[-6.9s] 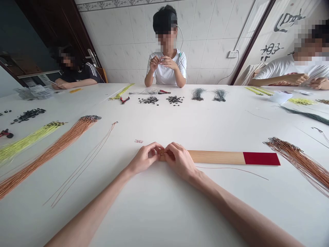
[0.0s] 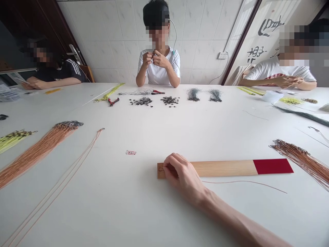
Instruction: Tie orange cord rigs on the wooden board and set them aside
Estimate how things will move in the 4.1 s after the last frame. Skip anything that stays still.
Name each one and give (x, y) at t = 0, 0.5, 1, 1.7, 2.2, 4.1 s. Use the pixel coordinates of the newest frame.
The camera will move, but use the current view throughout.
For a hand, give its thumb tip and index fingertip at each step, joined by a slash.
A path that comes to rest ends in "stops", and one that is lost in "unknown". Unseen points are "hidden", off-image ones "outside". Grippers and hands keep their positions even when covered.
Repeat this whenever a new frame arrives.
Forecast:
orange cord with metal clip: (222, 183) (228, 185) (230, 185) (230, 185) (230, 187) (72, 171)

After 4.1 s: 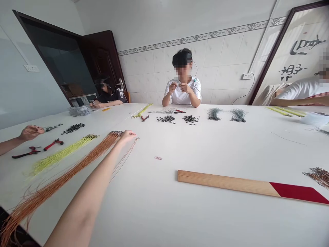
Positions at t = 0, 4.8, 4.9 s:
left hand: (136, 133)/(135, 135) (173, 150)/(174, 151) (173, 150)/(174, 151)

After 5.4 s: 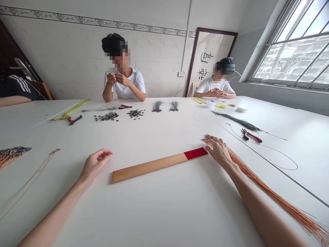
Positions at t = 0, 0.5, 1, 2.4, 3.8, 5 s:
orange cord with metal clip: hidden (252, 174) (251, 172) (161, 159) stops
left hand: (111, 156)/(112, 156) (112, 157)/(113, 157) (116, 163)/(118, 161) (118, 180)/(120, 172) (113, 177)/(118, 172) (113, 177)/(119, 172)
right hand: (208, 146)/(204, 144) (205, 140)/(204, 141) (209, 139)/(206, 140) (123, 170)/(117, 177) (126, 171)/(121, 176) (125, 170)/(121, 176)

